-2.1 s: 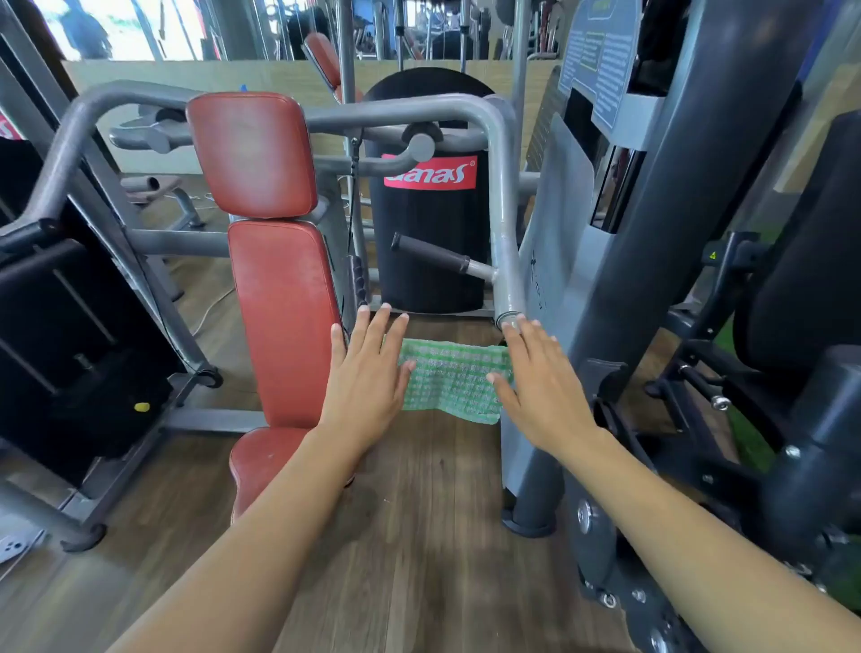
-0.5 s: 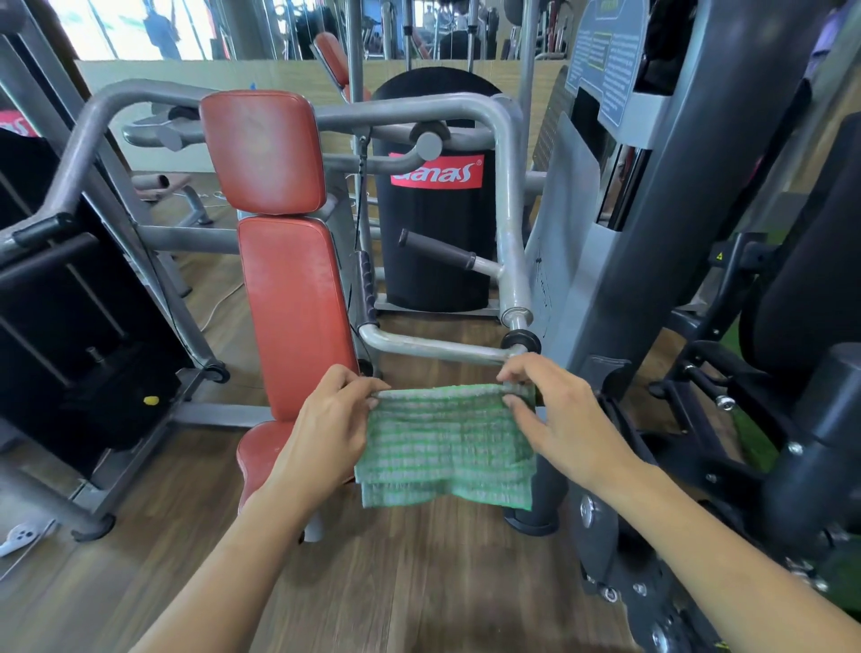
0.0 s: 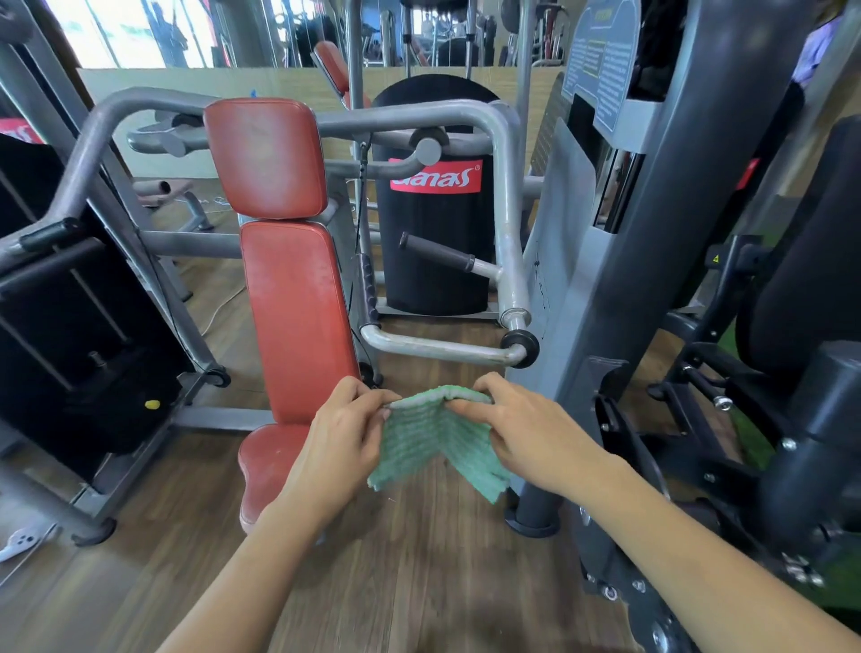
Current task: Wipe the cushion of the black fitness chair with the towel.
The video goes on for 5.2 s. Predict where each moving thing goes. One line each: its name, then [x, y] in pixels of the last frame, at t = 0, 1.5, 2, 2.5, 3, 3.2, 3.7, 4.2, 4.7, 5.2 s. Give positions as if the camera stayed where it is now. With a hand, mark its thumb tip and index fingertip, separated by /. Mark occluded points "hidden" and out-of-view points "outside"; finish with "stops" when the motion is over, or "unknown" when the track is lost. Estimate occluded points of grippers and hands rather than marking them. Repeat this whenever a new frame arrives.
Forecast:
green striped towel: [439, 431] [439, 450] [442, 468] [560, 528] outside outside outside outside outside outside
left hand: [377, 409]/[400, 400] [417, 427]/[407, 444] [416, 421]/[418, 433] [529, 466]/[517, 488] outside outside outside outside outside outside
right hand: [490, 414]/[440, 387] [459, 437]/[443, 384] [455, 447]/[474, 413] [590, 490]/[612, 454] outside outside outside outside outside outside

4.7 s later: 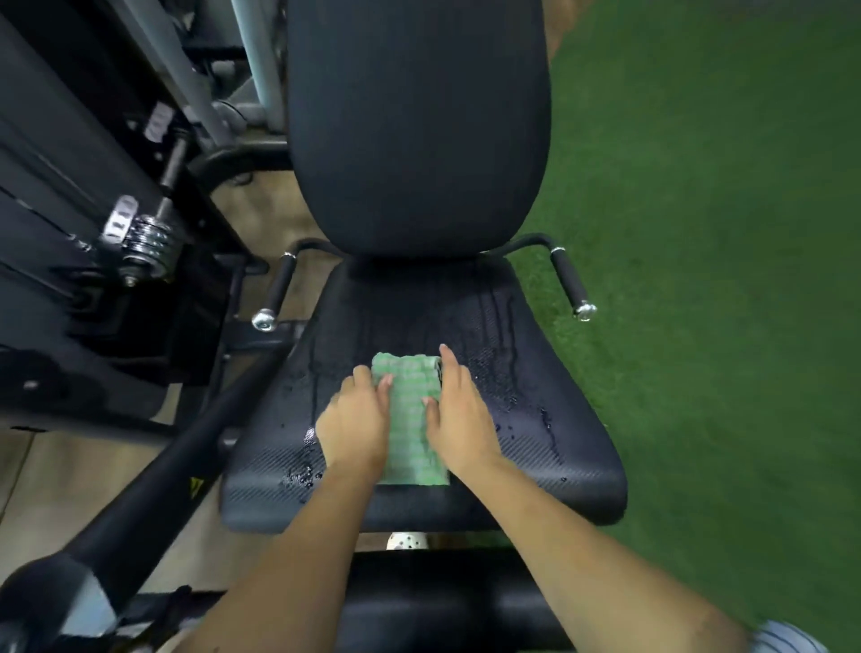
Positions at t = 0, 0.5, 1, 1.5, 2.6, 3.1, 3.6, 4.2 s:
green striped towel: [409, 419] [417, 410] [362, 374] [332, 359] [362, 336] [340, 323] [334, 318] [353, 292]
left hand: [384, 372]/[366, 388] [410, 366]/[389, 336] [397, 347]/[377, 316] [365, 336]/[356, 307] [395, 327]/[399, 296] [372, 315]/[373, 286] [364, 301]/[363, 288] [381, 277]/[367, 259]
right hand: [428, 392]/[446, 340] [465, 360]/[486, 331] [473, 362]/[489, 330] [442, 357]/[459, 332] [439, 340]/[457, 319] stops

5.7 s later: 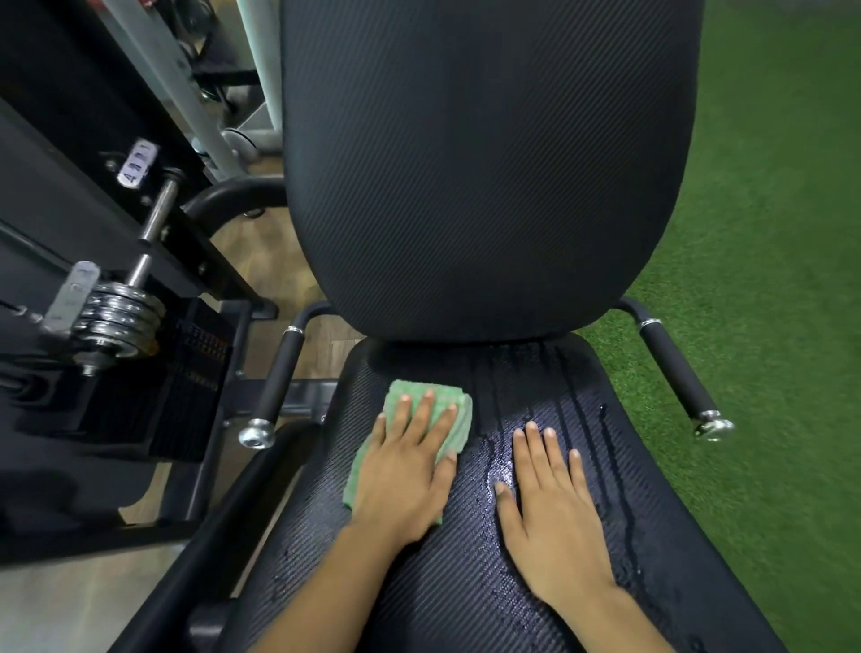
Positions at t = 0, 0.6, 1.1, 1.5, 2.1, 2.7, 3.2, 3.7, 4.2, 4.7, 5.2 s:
green striped towel: [409, 448] [362, 451] [371, 411] [381, 413] [392, 407] [369, 404] [370, 394] [390, 395] [412, 407] [391, 410] [369, 419]
left hand: [450, 451]/[452, 396] [398, 446]/[399, 392] [407, 405]/[403, 356] [420, 409]/[414, 358] [437, 403]/[429, 354] [408, 405]/[410, 357] [409, 388]/[400, 343] [430, 384]/[419, 341] [450, 411]/[457, 362] [428, 412]/[435, 364] [410, 414]/[405, 362]
right hand: [501, 484]/[524, 441] [503, 486]/[524, 422] [500, 485]/[523, 441] [498, 483]/[521, 434] [499, 484]/[523, 438] [498, 465]/[522, 422] [497, 465]/[522, 422] [493, 417]/[515, 375] stops

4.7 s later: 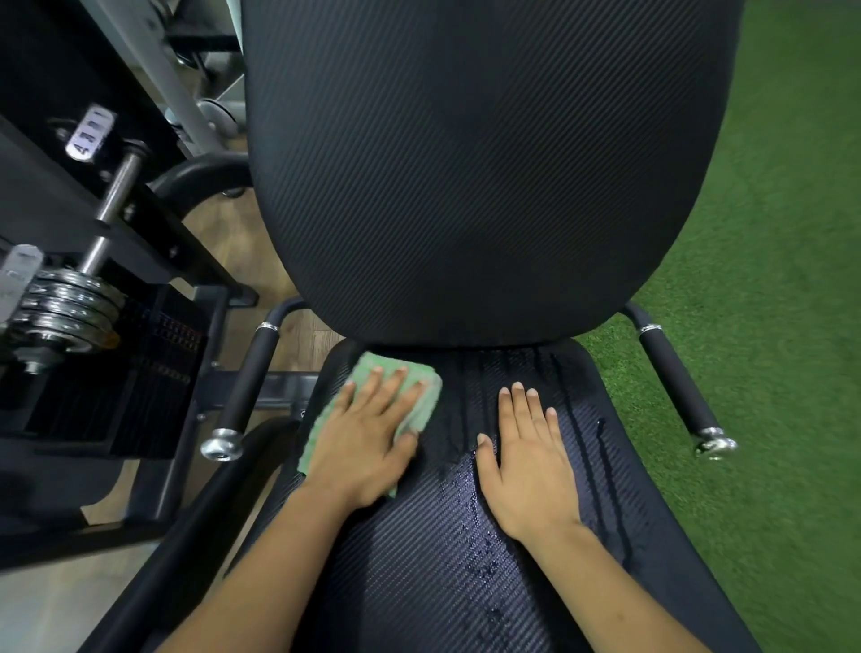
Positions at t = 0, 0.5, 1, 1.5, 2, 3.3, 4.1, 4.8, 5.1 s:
green striped towel: [371, 421] [347, 432] [359, 467] [370, 514] [303, 523] [372, 409] [428, 438] [495, 408] [527, 402]
left hand: [412, 426]/[421, 370] [392, 429]/[389, 368] [410, 468]/[406, 395] [421, 521]/[428, 441] [351, 520]/[361, 446] [417, 405]/[416, 357] [373, 416]/[359, 366] [389, 419]/[363, 366] [389, 420]/[363, 366]
right hand: [487, 434]/[508, 381] [490, 436]/[509, 381] [480, 481]/[497, 415] [482, 500]/[500, 427] [481, 496]/[497, 423] [489, 471]/[507, 412] [401, 427]/[425, 372] [454, 420]/[486, 362] [477, 398]/[518, 352]

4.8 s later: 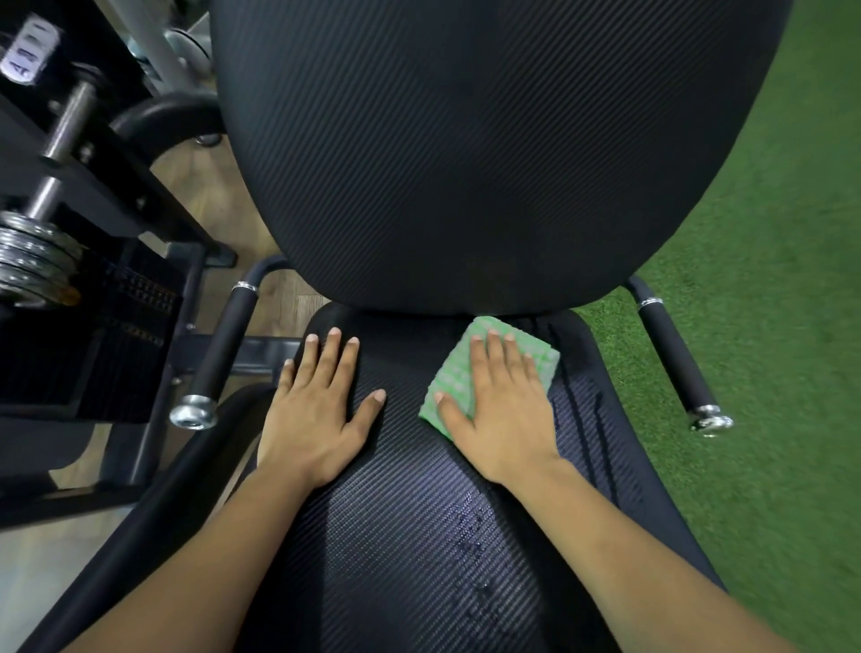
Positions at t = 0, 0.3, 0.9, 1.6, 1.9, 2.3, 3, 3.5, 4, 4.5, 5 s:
green striped towel: [490, 381] [524, 375] [494, 374] [477, 408] [588, 407] [574, 436] [570, 376] [553, 364] [530, 373] [552, 432] [521, 489]
left hand: [377, 390]/[349, 332] [377, 390]/[349, 332] [376, 391]/[351, 332] [382, 387]/[352, 335] [402, 439]/[382, 387] [406, 459]/[385, 392] stops
right hand: [447, 392]/[482, 332] [472, 369]/[515, 322] [447, 379]/[478, 321] [432, 426]/[456, 353] [546, 415]/[572, 355] [531, 451]/[550, 375] [524, 369]/[568, 327] [504, 355]/[545, 316] [480, 371]/[516, 324] [502, 446]/[528, 377] [467, 518]/[486, 426]

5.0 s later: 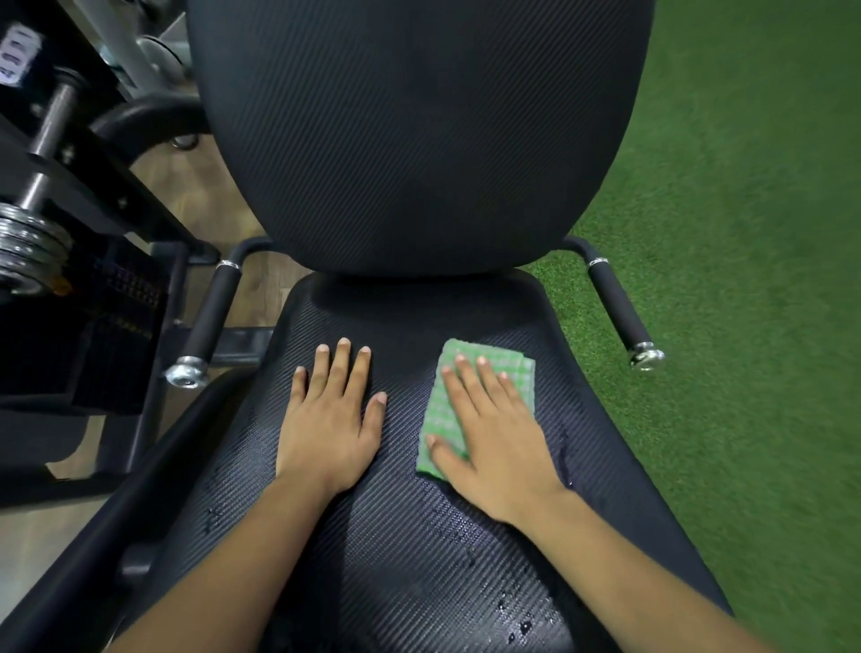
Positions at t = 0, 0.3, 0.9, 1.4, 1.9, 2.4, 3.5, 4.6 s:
green striped towel: [478, 411] [549, 389] [523, 410] [525, 427] [587, 480] [577, 489] [595, 542] [656, 559]
left hand: [377, 392]/[360, 343] [378, 392]/[360, 342] [378, 393]/[360, 344] [406, 413]/[387, 354] [411, 446]/[395, 378] [415, 457]/[399, 386] [430, 507]/[394, 422] [433, 509]/[397, 428]
right hand: [431, 435]/[447, 364] [506, 393]/[534, 334] [466, 404]/[505, 351] [469, 425]/[504, 362] [530, 470]/[567, 401] [517, 480]/[549, 407] [539, 556]/[550, 456] [601, 563]/[611, 465]

